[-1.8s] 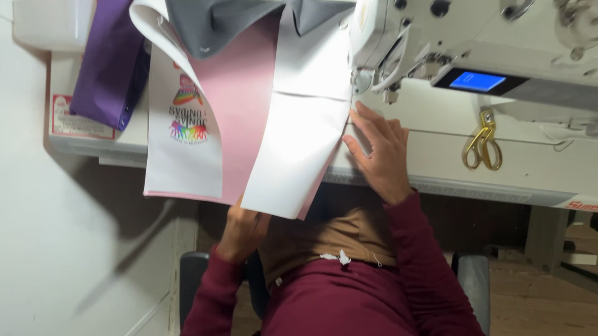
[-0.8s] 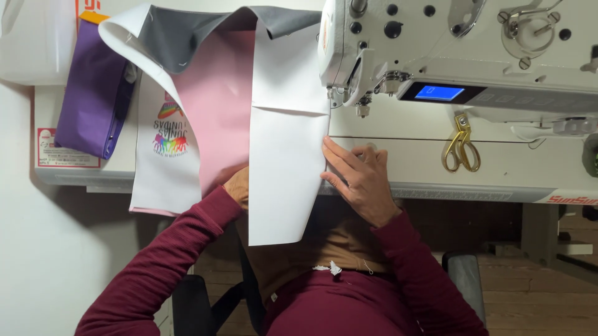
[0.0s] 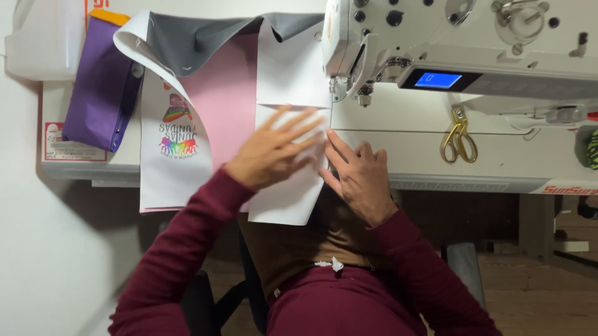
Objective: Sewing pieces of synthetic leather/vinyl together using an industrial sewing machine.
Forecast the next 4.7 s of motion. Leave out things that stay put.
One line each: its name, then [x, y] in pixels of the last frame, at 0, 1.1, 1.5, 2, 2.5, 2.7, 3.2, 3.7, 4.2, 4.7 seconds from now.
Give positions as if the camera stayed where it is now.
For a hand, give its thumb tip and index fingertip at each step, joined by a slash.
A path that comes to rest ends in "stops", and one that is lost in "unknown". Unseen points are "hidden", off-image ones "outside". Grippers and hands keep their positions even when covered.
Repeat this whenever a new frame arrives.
pink, white and gray vinyl piece: [234, 110] [232, 114] [232, 111] [237, 98] [236, 94] [235, 91] [236, 85] [237, 86] [238, 87] [235, 93]
left hand: [308, 152]/[314, 133] [315, 157]/[331, 128] [316, 160]/[332, 125] [318, 150]/[334, 115] [316, 141]/[330, 110] [316, 139]/[329, 108] [318, 134]/[329, 107] [308, 161]/[325, 139] [310, 226]/[297, 208] [325, 204]/[314, 208]
right hand: [323, 164]/[326, 141] [323, 173]/[325, 153] [322, 171]/[324, 150] [326, 157]/[329, 138] [324, 151]/[329, 133] [322, 149]/[328, 131] [323, 146]/[329, 127] [317, 168]/[328, 146] [321, 171]/[327, 148] [323, 170]/[325, 149]

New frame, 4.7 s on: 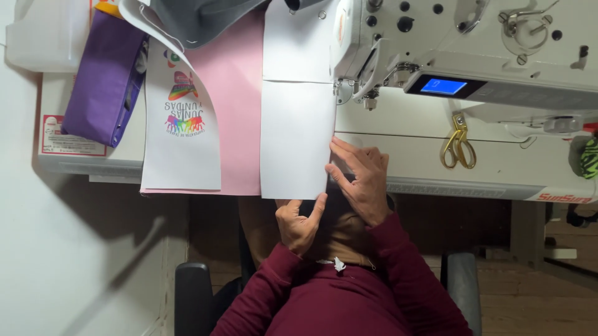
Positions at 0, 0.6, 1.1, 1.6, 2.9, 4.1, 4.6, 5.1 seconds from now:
pink, white and gray vinyl piece: [239, 83] [240, 84] [242, 78] [243, 82] [240, 72] [242, 68] [242, 65] [241, 61]
left hand: [326, 199]/[314, 203] [326, 198]/[309, 213] [315, 165]/[316, 157] [320, 158]/[339, 133] [313, 145]/[329, 129] [316, 135]/[335, 113] [317, 126]/[334, 109] [317, 120]/[334, 103]
right hand: [325, 164]/[328, 144] [327, 166]/[329, 146] [322, 170]/[336, 151] [329, 186]/[333, 191] [322, 164]/[321, 147] [327, 165]/[324, 144] [328, 162]/[326, 139] [329, 157]/[327, 134]

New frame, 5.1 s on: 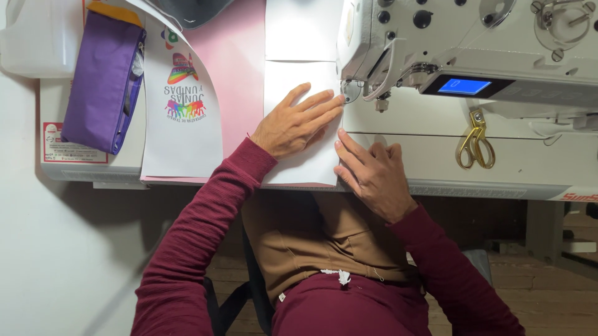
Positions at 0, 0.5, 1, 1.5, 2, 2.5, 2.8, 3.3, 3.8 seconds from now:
pink, white and gray vinyl piece: [241, 63] [241, 62] [241, 51] [241, 44] [241, 40] [239, 32] [238, 33] [241, 36] [242, 31]
left hand: [324, 124]/[342, 106] [325, 128]/[341, 113] [326, 119]/[339, 105] [328, 112]/[338, 100] [327, 108]/[336, 99] [328, 128]/[339, 111] [326, 136]/[340, 115] [324, 141]/[340, 123] [325, 134]/[342, 117]
right hand: [337, 164]/[335, 140] [337, 159]/[333, 136] [336, 146]/[334, 125] [336, 139]/[336, 118] [337, 138]/[337, 118] [331, 152]/[336, 129] [334, 159]/[331, 138] [339, 167]/[331, 144] [337, 163]/[334, 139]

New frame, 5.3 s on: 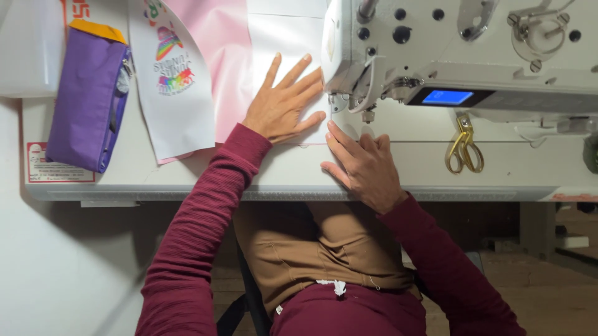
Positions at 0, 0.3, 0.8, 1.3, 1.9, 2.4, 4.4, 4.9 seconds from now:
pink, white and gray vinyl piece: [229, 33] [233, 31] [235, 27] [235, 25] [237, 12] [237, 14] outside outside
left hand: [324, 114]/[324, 82] [327, 114]/[331, 75] [330, 108]/[333, 67] [331, 108]/[332, 62] [333, 115]/[334, 71] [331, 111]/[332, 64] [331, 95]/[333, 63] [325, 92]/[328, 74]
right hand: [324, 161]/[332, 132] [327, 158]/[334, 130] [331, 152]/[335, 128] [332, 147]/[335, 122] [334, 139]/[338, 114] [362, 148]/[367, 123] [597, 163]/outside unknown

